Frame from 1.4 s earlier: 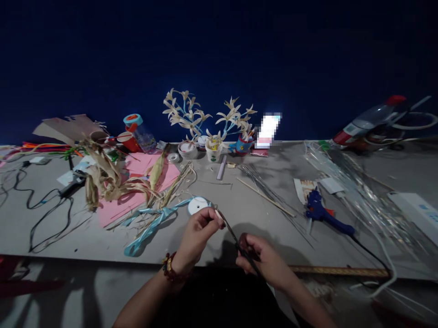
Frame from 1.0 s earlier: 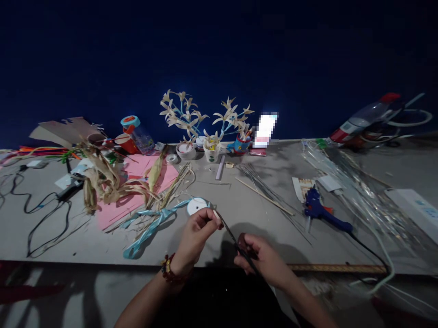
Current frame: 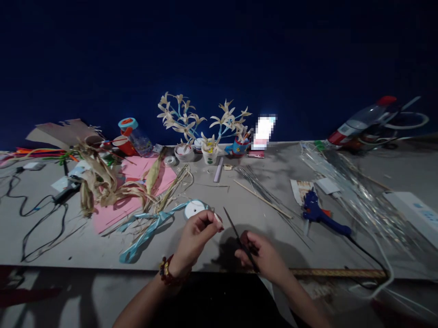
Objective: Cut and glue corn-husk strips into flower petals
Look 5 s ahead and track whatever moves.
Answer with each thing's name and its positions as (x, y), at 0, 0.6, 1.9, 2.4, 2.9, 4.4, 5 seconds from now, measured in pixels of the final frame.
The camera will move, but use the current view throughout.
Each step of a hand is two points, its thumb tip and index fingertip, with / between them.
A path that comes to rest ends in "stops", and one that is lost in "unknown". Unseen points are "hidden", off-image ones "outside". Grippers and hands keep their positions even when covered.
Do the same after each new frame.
black-handled scissors: (240, 240) (239, 225) (237, 227) stops
small corn-husk petal: (218, 220) (219, 221) (220, 227) (227, 223) (233, 224) (240, 226) (226, 227)
left hand: (222, 221)/(217, 226) (220, 223)/(216, 231) (217, 228)/(219, 233) (214, 225)/(218, 223) (209, 222)/(213, 223) (213, 227)/(217, 235) (220, 227)/(224, 232)
right hand: (232, 249)/(248, 252) (249, 232)/(250, 228) (225, 228)/(227, 234) (234, 226)/(237, 234) (239, 225)/(240, 232) (243, 219)/(240, 222) (232, 228)/(228, 234)

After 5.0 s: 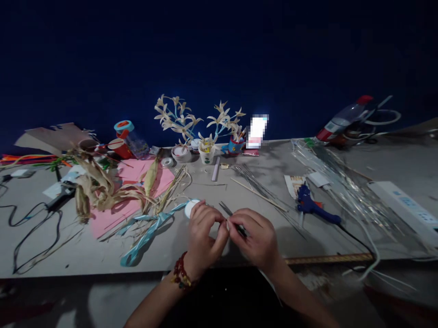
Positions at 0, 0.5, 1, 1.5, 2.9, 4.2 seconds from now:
black-handled scissors: (236, 222) (236, 222) (236, 222) (236, 222) (236, 222) (229, 238)
small corn-husk petal: (227, 221) (232, 220) (232, 217) (229, 220) (229, 227) (214, 215)
left hand: (221, 222)/(225, 226) (225, 222)/(228, 220) (221, 222)/(225, 220) (223, 222)/(228, 227) (227, 231)/(223, 234) (212, 221)/(213, 224)
right hand: (233, 222)/(229, 228) (240, 221)/(237, 225) (242, 222)/(239, 225) (236, 220)/(232, 224) (232, 219)/(234, 226) (228, 252)/(235, 252)

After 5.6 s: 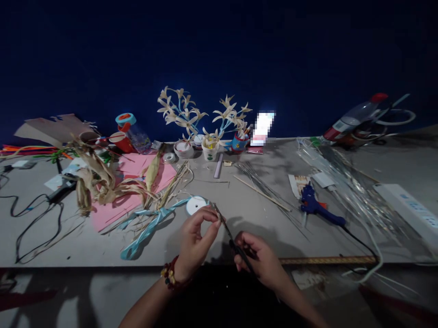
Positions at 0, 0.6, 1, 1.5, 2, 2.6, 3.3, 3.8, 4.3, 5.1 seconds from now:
black-handled scissors: (234, 242) (235, 241) (235, 239) (244, 221) (243, 216) (243, 216) (243, 216) (243, 216) (243, 216) (247, 225)
small corn-husk petal: (218, 216) (219, 215) (220, 215) (223, 218) (230, 231) (227, 234) (229, 230) (228, 217) (221, 215) (215, 213)
left hand: (218, 222)/(219, 226) (220, 220)/(220, 225) (220, 219)/(220, 223) (221, 221)/(219, 225) (228, 227)/(225, 235) (226, 229)/(223, 235) (224, 222)/(221, 226) (228, 222)/(225, 224) (222, 218)/(219, 221) (216, 215)/(214, 221)
right hand: (229, 254)/(240, 254) (230, 253)/(241, 253) (231, 247)/(242, 252) (252, 228)/(253, 225) (234, 230)/(233, 229) (229, 231)/(232, 235) (237, 229)/(239, 235) (233, 222)/(235, 227) (238, 222)/(237, 226) (253, 232)/(252, 232)

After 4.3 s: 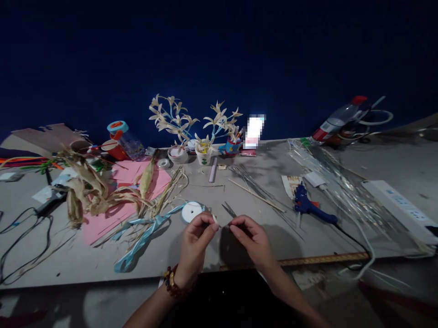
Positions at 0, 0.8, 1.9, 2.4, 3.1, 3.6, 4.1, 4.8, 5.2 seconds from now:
black-handled scissors: (237, 220) (242, 229) (231, 240) (231, 240) (232, 241) (235, 244) stops
right hand: (233, 227)/(233, 230) (248, 236)/(248, 236) (230, 253)/(238, 245) (231, 252)/(237, 244) (234, 250)/(240, 247) (236, 260)/(244, 249) (242, 254)/(244, 247) stops

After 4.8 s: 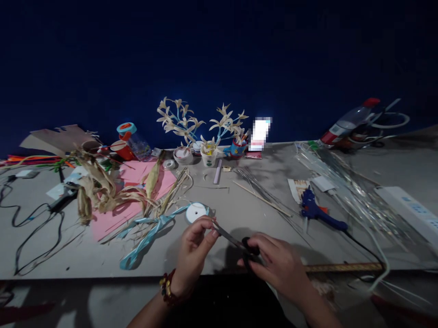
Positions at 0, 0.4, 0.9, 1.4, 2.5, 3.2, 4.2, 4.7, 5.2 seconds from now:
black-handled scissors: (240, 246) (240, 246) (241, 246) (246, 228) stops
small corn-husk petal: (215, 226) (215, 226) (215, 226) (212, 221) (217, 227) (228, 239) (232, 224) (226, 227) (223, 225)
left hand: (215, 231)/(215, 232) (215, 230)/(214, 232) (216, 229)/(215, 232) (214, 224)/(211, 232) (214, 228)/(212, 230) (219, 239)/(227, 241) (226, 226)/(231, 230) (220, 227)/(224, 234) (217, 227)/(220, 234)
right hand: (246, 255)/(247, 249) (247, 255)/(248, 249) (245, 252)/(249, 251) (257, 237)/(259, 236) (222, 232)/(224, 237) (232, 242)/(229, 241) (238, 227)/(234, 225) (234, 223)/(229, 225) (230, 224)/(226, 227)

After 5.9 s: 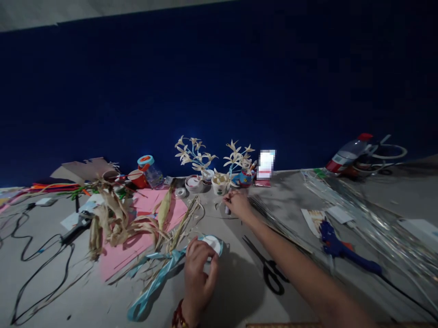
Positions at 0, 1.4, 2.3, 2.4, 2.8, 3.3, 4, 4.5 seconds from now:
left hand: (213, 254)/(218, 260) (203, 219)/(205, 221) (217, 198)/(216, 195) (216, 197)/(217, 198) (216, 200)/(216, 198) (217, 198)/(215, 192) (218, 244)/(227, 235) (249, 312)/(260, 311)
right hand: (223, 199)/(225, 195) (250, 240)/(246, 242) (285, 270)/(278, 266) (286, 270)/(279, 266) (286, 267)/(280, 264) (287, 266)/(280, 262) (263, 262)/(257, 259) (241, 308)/(224, 275)

